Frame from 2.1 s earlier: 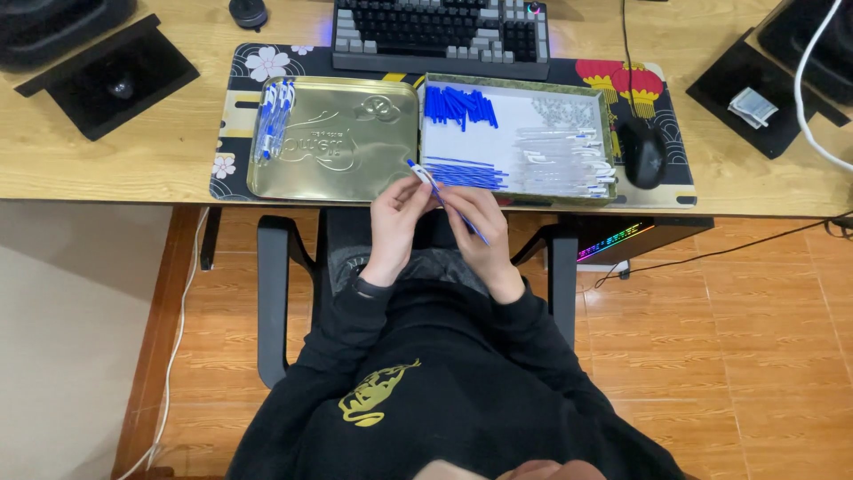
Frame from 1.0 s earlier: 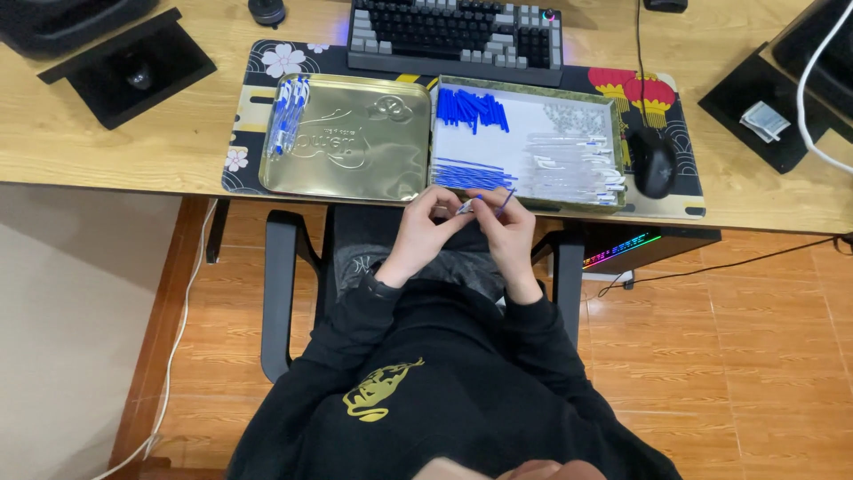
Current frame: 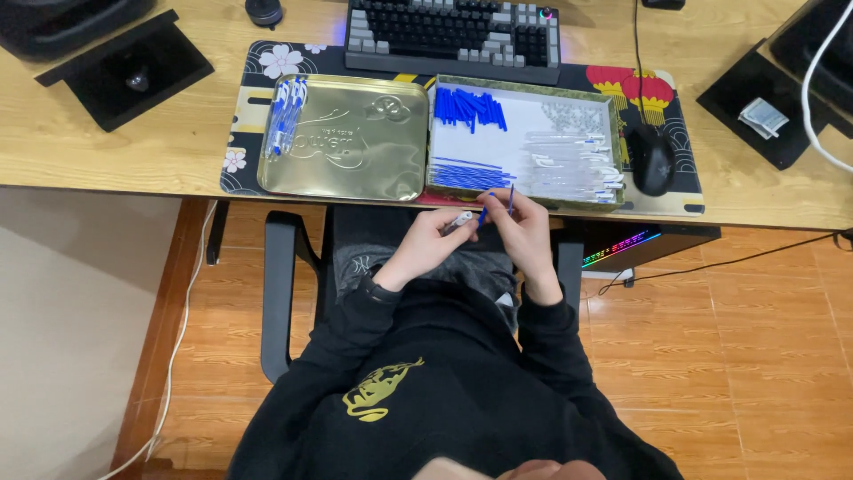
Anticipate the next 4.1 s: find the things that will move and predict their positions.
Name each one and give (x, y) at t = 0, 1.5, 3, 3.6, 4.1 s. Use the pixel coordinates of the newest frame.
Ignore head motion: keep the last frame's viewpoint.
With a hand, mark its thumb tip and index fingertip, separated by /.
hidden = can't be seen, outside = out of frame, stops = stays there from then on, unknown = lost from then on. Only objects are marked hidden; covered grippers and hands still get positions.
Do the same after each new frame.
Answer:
thin blue rod tool: (510, 199) (495, 63) (519, 129) (524, 108) (499, 138)
clear pen with white clip: (453, 224) (425, 196) (446, 172) (490, 107) (488, 116)
blue pen plunger: (484, 215) (499, 110) (508, 117) stops
blue ink refill: hidden hidden (443, 174) (468, 174) (457, 170)
left hand: (475, 226)/(478, 231) (446, 190)/(454, 183) (402, 193)/(434, 169) (462, 205)/(465, 204) (452, 198)/(456, 197)
right hand: (488, 197)/(481, 196) (486, 82)/(494, 83) (480, 152)/(479, 143) (482, 116)/(475, 116) (462, 136)/(463, 145)

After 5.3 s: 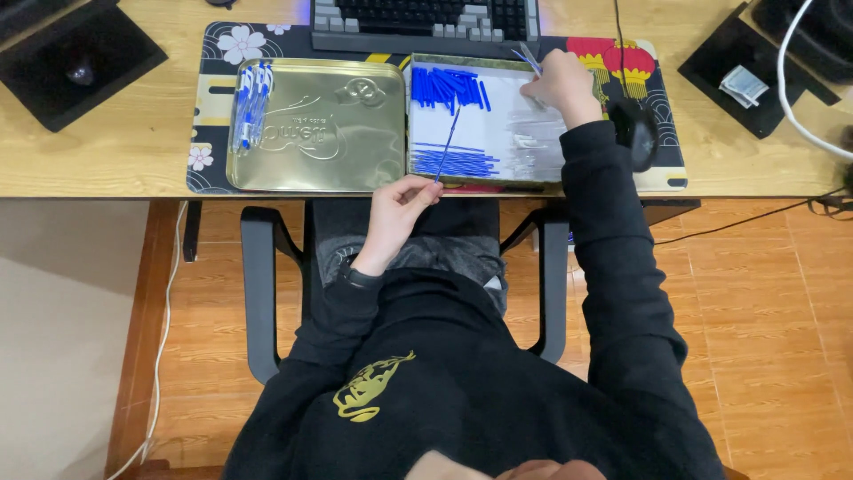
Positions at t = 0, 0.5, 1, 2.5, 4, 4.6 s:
thin blue rod tool: (526, 61) (451, 139) hidden (574, 122) (596, 146) (518, 184)
clear pen with white clip: (533, 63) (440, 128) (443, 146) (565, 151) hidden hidden
blue ink refill: (448, 143) (423, 151) (442, 162) (458, 164) hidden hidden
clear pen with white clip: hidden hidden hidden hidden (242, 110) (442, 191)
left hand: (438, 188)/(442, 187) (426, 183)/(432, 179) (436, 189)/(452, 194) (449, 197)/(463, 206) (266, 138)/(254, 136) (411, 194)/(410, 180)
right hand: (523, 86)/(539, 87) (425, 156)/(421, 150) (451, 161)/(454, 160) (569, 154)/(571, 151) (580, 147)/(562, 154) (494, 182)/(478, 165)

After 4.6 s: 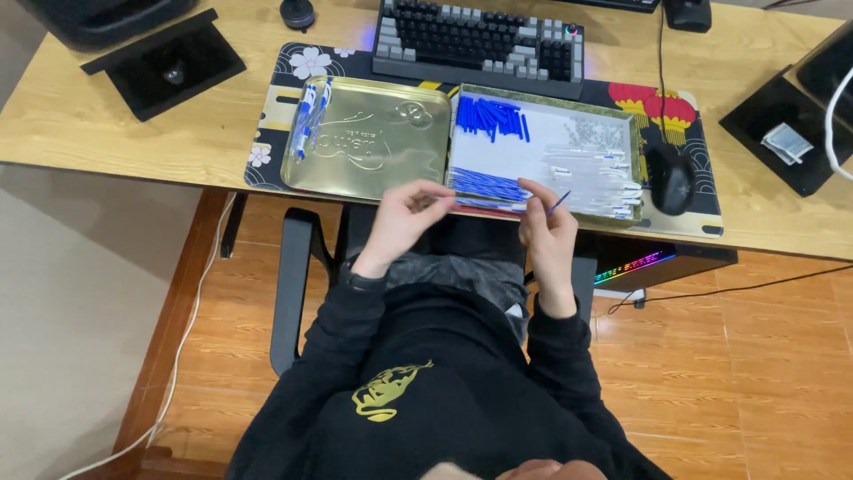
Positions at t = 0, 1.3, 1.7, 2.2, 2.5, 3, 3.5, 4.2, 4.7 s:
thin blue rod tool: (556, 204) (532, 213) (500, 226) (494, 235) (517, 222) (543, 206) (521, 210) (571, 218) (544, 219)
clear pen with white clip: (482, 203) (460, 195) (460, 193) (456, 192) (471, 215) (468, 220) (467, 219) (471, 211) (468, 223)
blue pen plunger: hidden (469, 176) (439, 172) (431, 170) (460, 191) (475, 196) (485, 209) (515, 212) (493, 212)
left hand: (453, 202)/(453, 189) (458, 195)/(471, 187) (460, 191)/(459, 177) (453, 189)/(452, 176) (475, 209)/(471, 198) (482, 216)/(472, 202) (486, 219)/(470, 214) (482, 216)/(479, 204) (486, 225)/(488, 219)
right hand: (533, 200)/(519, 182) (507, 200)/(497, 191) (481, 210)/(472, 199) (473, 217)/(467, 204) (492, 212)/(480, 205) (527, 200)/(502, 192) (481, 214)/(486, 203) (528, 203)/(526, 197) (500, 209)/(501, 201)

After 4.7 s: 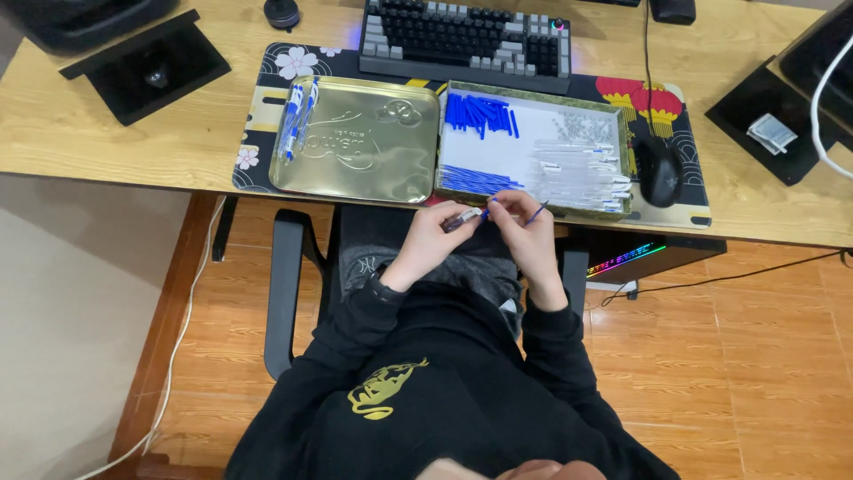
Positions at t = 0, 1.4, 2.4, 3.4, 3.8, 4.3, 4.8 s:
thin blue rod tool: (536, 213) (556, 105) (489, 118) (506, 192) (558, 150) (541, 152) (595, 104)
clear pen with white clip: (460, 220) (442, 194) (442, 208) (456, 182) (503, 114) (553, 130) (606, 89)
blue pen plunger: (485, 208) (515, 105) hidden (517, 125) stops
left hand: (478, 221)/(480, 215) (449, 189)/(455, 176) (439, 185)/(442, 158) (446, 186)/(455, 182) (476, 214)/(480, 206) (468, 206)/(471, 197) (470, 208)/(475, 201)
right hand: (492, 204)/(493, 197) (512, 111)/(516, 90) (466, 119)/(462, 130) (449, 191)/(453, 185) (484, 141)/(493, 128) (507, 143)/(497, 137) (536, 101)/(536, 102)

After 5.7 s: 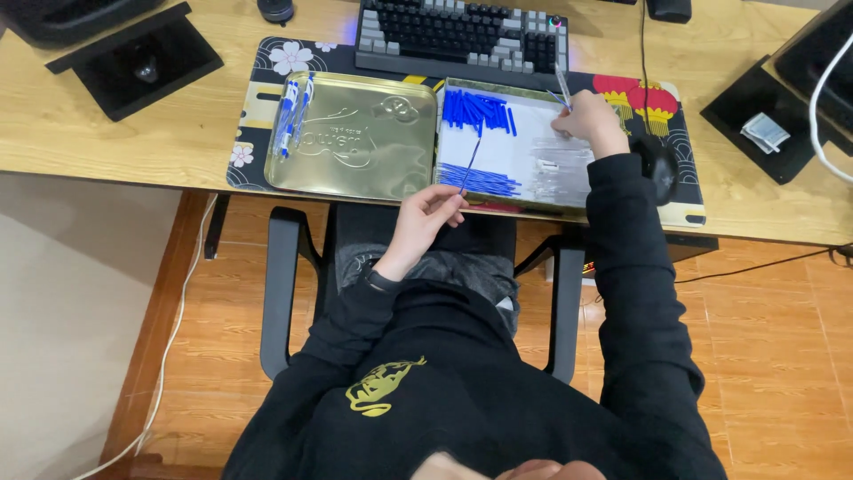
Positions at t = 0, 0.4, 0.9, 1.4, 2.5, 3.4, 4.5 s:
thin blue rod tool: (547, 100) (533, 99) (494, 154) hidden (566, 112) (606, 142) (570, 169)
clear pen with white clip: (565, 91) (530, 81) (498, 133) (494, 124) (545, 94) (581, 156) hidden
left hand: (458, 197)/(462, 189) (457, 196)/(460, 188) (457, 196)/(459, 187) (465, 203)/(475, 202) (468, 206)/(478, 207) (465, 203)/(475, 202) (309, 141)/(309, 134)
right hand: (558, 126)/(561, 123) (513, 109)/(513, 113) (456, 171)/(451, 165) (490, 146)/(497, 145) (551, 123)/(557, 107) (598, 163)/(595, 154) (548, 172)/(539, 165)

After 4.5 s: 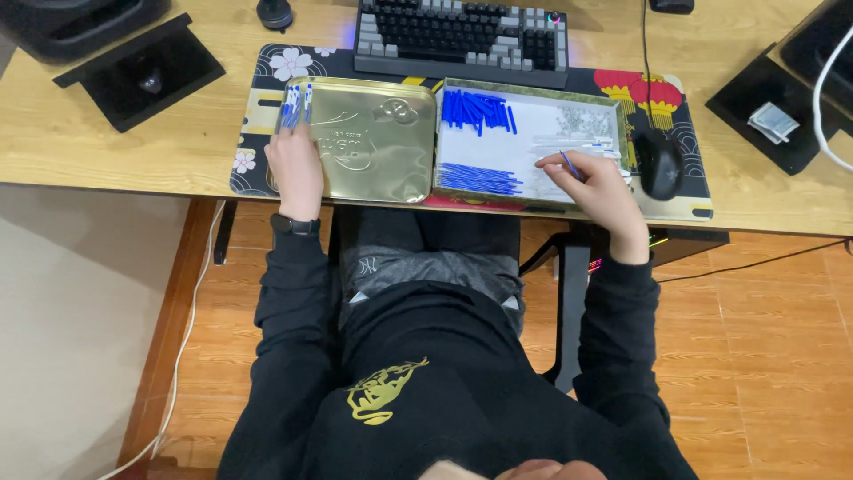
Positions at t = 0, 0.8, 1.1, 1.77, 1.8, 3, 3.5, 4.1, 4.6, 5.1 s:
thin blue rod tool: (569, 164) (557, 206) (516, 207) (516, 214) (516, 215) (494, 225) (478, 228) (499, 212) (533, 205) (512, 206)
clear pen with white clip: (292, 120) (504, 207) (484, 213) (457, 195) (458, 196) (457, 203) (454, 197) (458, 215) stops
left hand: (309, 145)/(308, 138) (469, 226)/(477, 206) (475, 219)/(486, 223) (458, 202)/(461, 192) (457, 201)/(460, 191) (454, 195)/(455, 181) (450, 194)/(447, 179) (462, 204)/(459, 190) (463, 206)/(458, 188) (473, 219)/(463, 206)
right hand: (546, 168)/(538, 161) (521, 193)/(514, 184) (485, 204)/(476, 191) (485, 202)/(473, 203) (484, 202)/(473, 202) (472, 210)/(461, 197) (465, 214)/(456, 202) (476, 210)/(468, 204) (504, 199)/(487, 193) (473, 211)/(475, 200)

